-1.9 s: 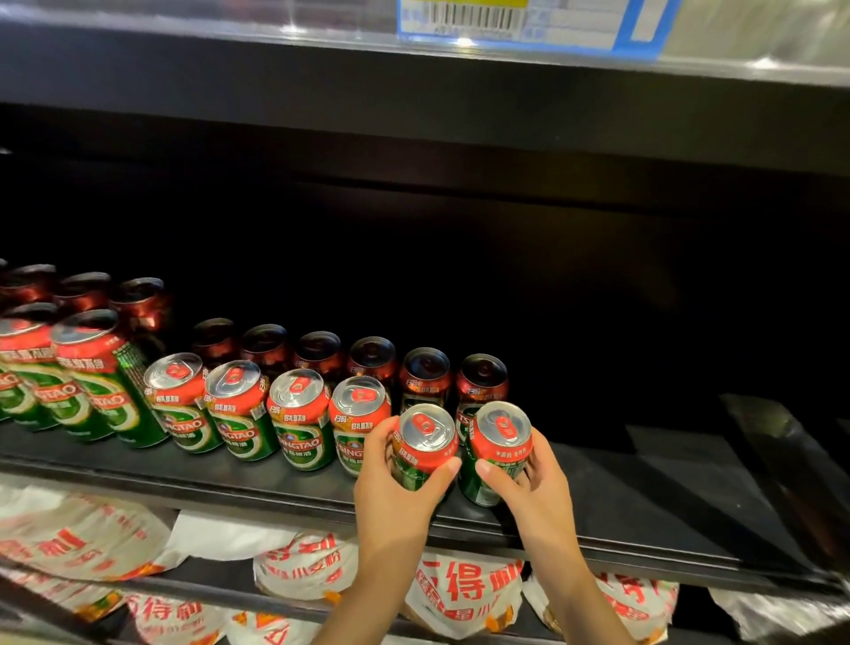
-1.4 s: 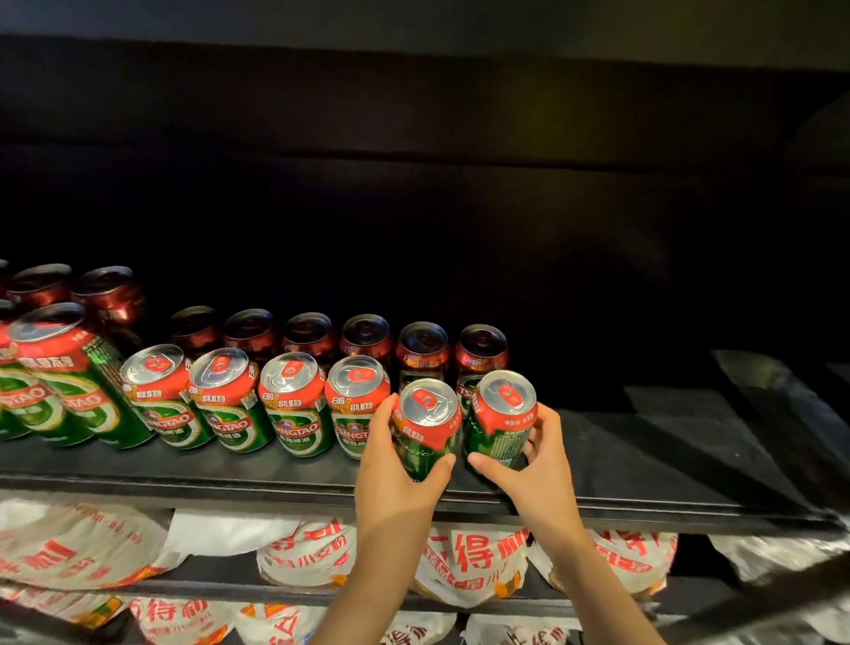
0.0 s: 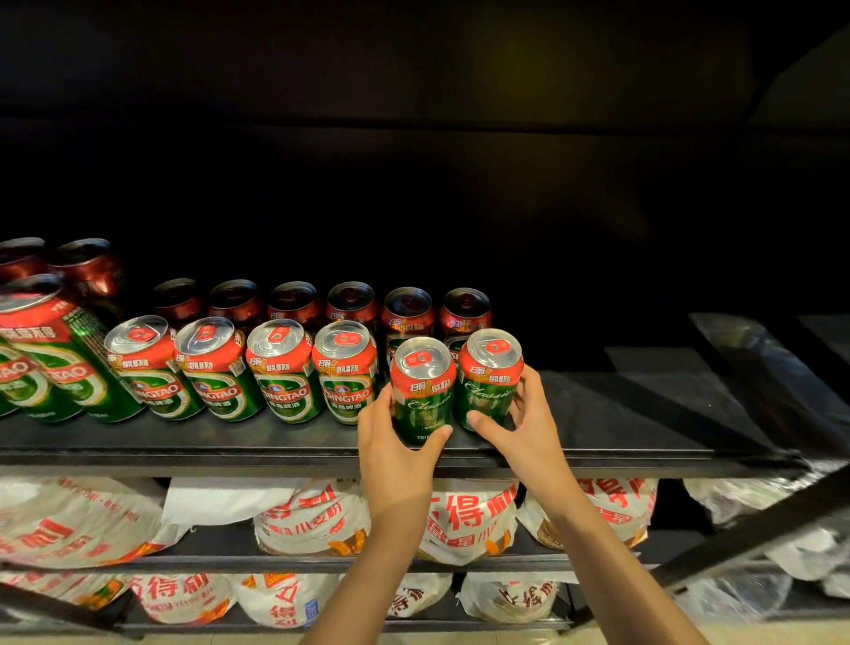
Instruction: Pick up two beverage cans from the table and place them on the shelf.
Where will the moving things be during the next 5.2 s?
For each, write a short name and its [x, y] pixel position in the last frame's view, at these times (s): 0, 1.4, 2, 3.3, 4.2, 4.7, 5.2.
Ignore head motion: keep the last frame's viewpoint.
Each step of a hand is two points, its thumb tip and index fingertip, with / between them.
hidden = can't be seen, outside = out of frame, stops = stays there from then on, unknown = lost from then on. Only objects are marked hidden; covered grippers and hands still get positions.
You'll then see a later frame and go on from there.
green and red Tsingtao beer can: [422, 390] [420, 389] [418, 386] [415, 377] stops
left hand: [446, 425]/[394, 381] [446, 421]/[389, 381] [447, 416]/[387, 386] [432, 417]/[387, 389] [424, 417]/[384, 389] [421, 421]/[387, 389] [245, 539]/[214, 500]
right hand: [466, 419]/[498, 360] [467, 414]/[499, 363] [465, 417]/[499, 356] [463, 414]/[490, 362] [459, 417]/[483, 363] [454, 421]/[486, 360] [377, 442]/[357, 390]

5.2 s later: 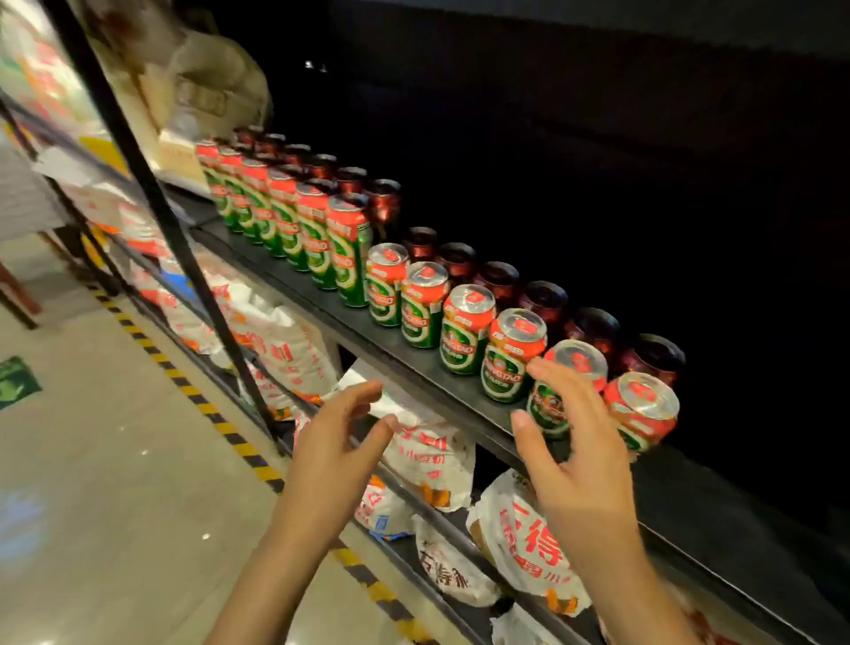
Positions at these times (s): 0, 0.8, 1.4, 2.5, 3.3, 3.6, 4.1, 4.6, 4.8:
right hand: [513, 408]/[519, 362] outside unknown

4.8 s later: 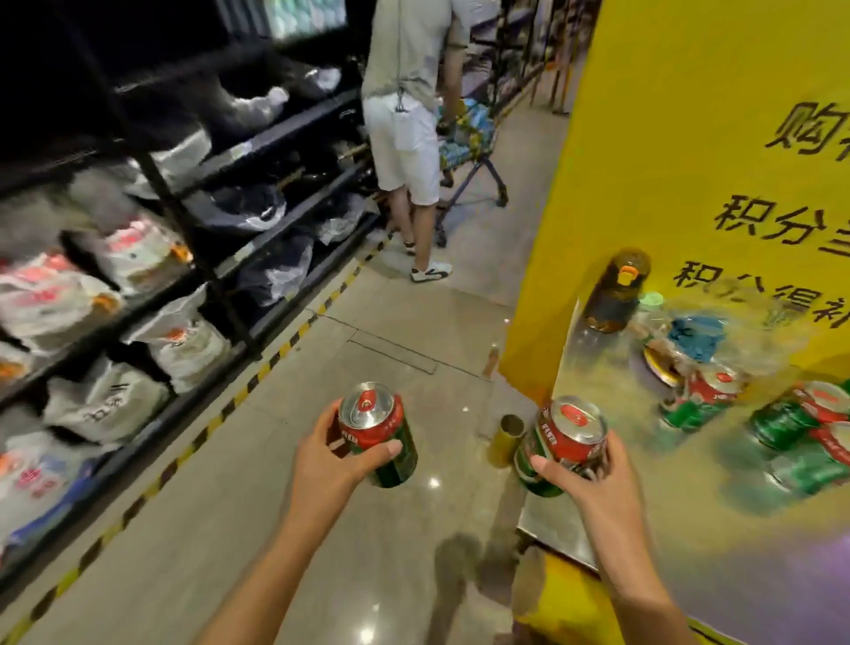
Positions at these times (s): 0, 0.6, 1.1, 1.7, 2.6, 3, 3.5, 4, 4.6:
green and red Tsingtao beer can: [377, 434] [91, 419] [33, 295] outside outside outside outside outside outside
green and red Tsingtao beer can: [559, 446] [266, 353] [148, 234] [58, 185] outside outside outside stops
left hand: [400, 446]/[363, 391] [97, 403]/[45, 385] [38, 274]/outside outside outside outside outside outside outside
right hand: [527, 467]/[565, 427] [234, 371]/[260, 321] [123, 248]/[139, 215] [36, 195]/[49, 171] outside outside outside outside outside

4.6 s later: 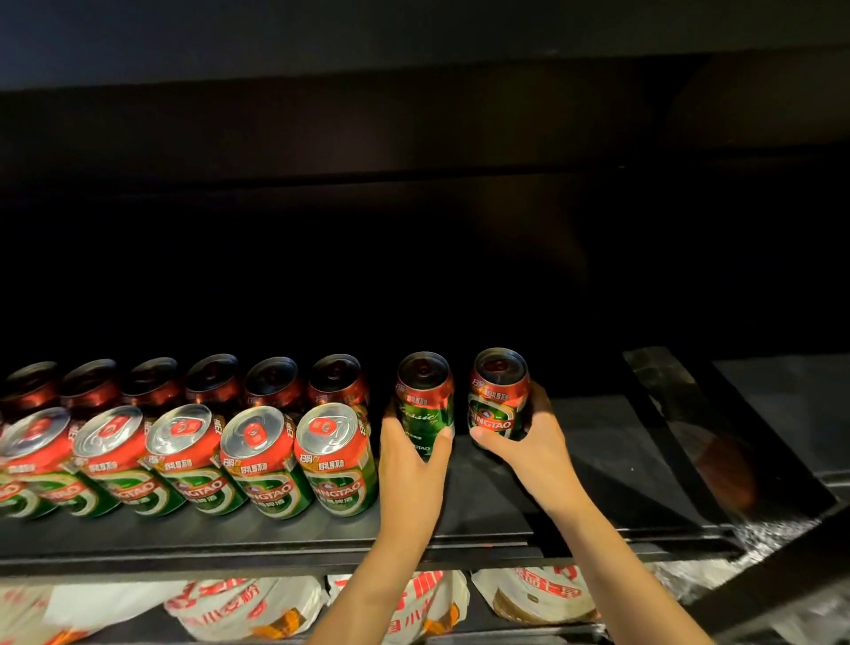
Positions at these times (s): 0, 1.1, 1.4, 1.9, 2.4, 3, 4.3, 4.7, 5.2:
green and red Tsingtao beer can: [498, 395] [503, 398] [501, 399] [501, 400] [502, 399] [494, 403] [467, 407] [462, 415] [401, 553]
left hand: [447, 429]/[420, 425] [464, 432]/[419, 429] [458, 440]/[424, 422] [465, 442]/[424, 420] [462, 439]/[414, 422] [455, 439]/[412, 415] [442, 506]/[438, 486] [439, 525]/[429, 478] outside
right hand: [470, 433]/[503, 380] [477, 435]/[501, 383] [477, 435]/[502, 384] [479, 433]/[504, 383] [478, 433]/[503, 385] [475, 441]/[494, 392] [453, 442]/[468, 398] [452, 451]/[480, 387] outside

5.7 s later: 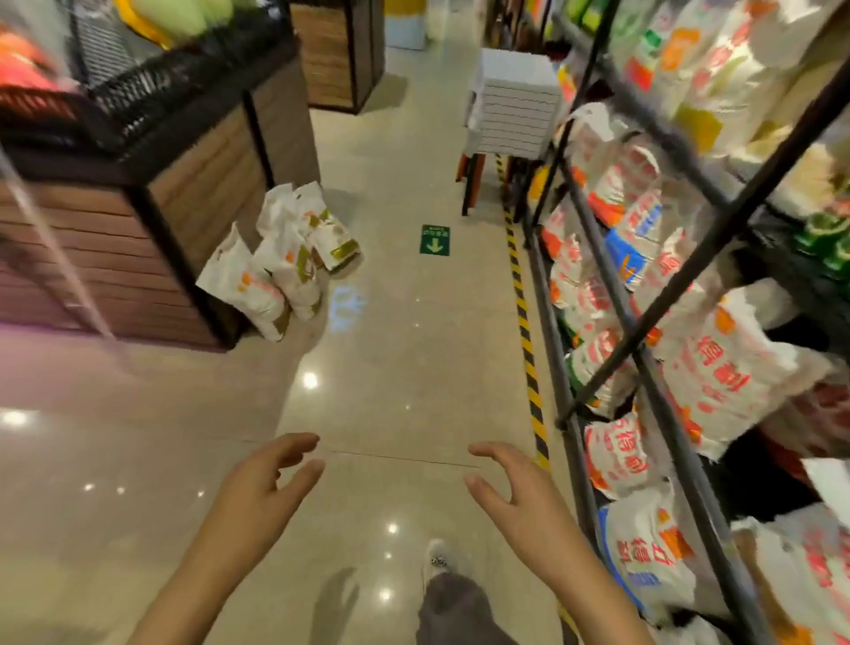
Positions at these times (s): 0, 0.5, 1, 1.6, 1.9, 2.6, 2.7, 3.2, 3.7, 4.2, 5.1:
green and red Tsingtao beer can: hidden hidden outside outside outside outside hidden outside outside outside [84, 325]
left hand: [322, 462]/[328, 438] [110, 401]/[93, 386] outside outside outside unknown
right hand: [465, 469]/[464, 439] [211, 365]/[198, 355] outside outside outside unknown

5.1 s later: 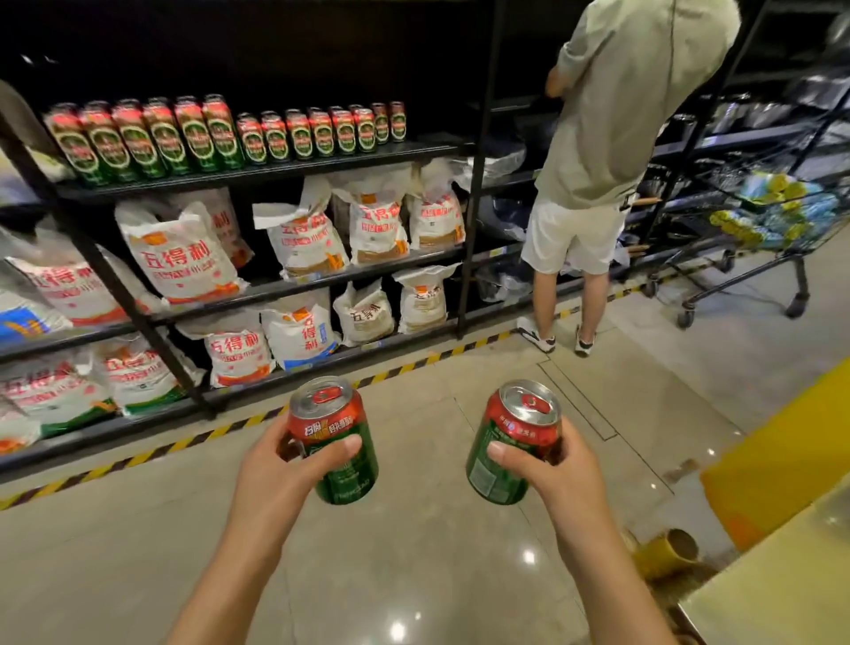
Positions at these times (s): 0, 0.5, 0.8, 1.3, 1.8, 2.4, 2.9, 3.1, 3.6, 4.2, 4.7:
green and red Tsingtao beer can: [332, 440] [342, 256] [346, 196] [358, 140] [379, 119] [399, 106] [397, 106] [396, 108] stops
green and red Tsingtao beer can: [513, 442] [438, 263] [421, 196] [414, 146] [422, 132] [417, 117] [414, 119] stops
left hand: [358, 443]/[325, 394] [356, 270]/[335, 258] [355, 216]/[337, 205] [365, 162]/[355, 151] [386, 140]/[375, 134] [407, 122]/[391, 116] [404, 121]/[388, 114] [404, 121]/[386, 117] [402, 139]/[383, 123] stops
right hand: [491, 462]/[508, 402] [421, 279]/[439, 253] [411, 203]/[421, 198] [405, 154]/[414, 151] [414, 145]/[419, 134] [411, 125]/[412, 116] [407, 126]/[410, 117] [406, 127]/[410, 117] [409, 137]/[411, 125] stops

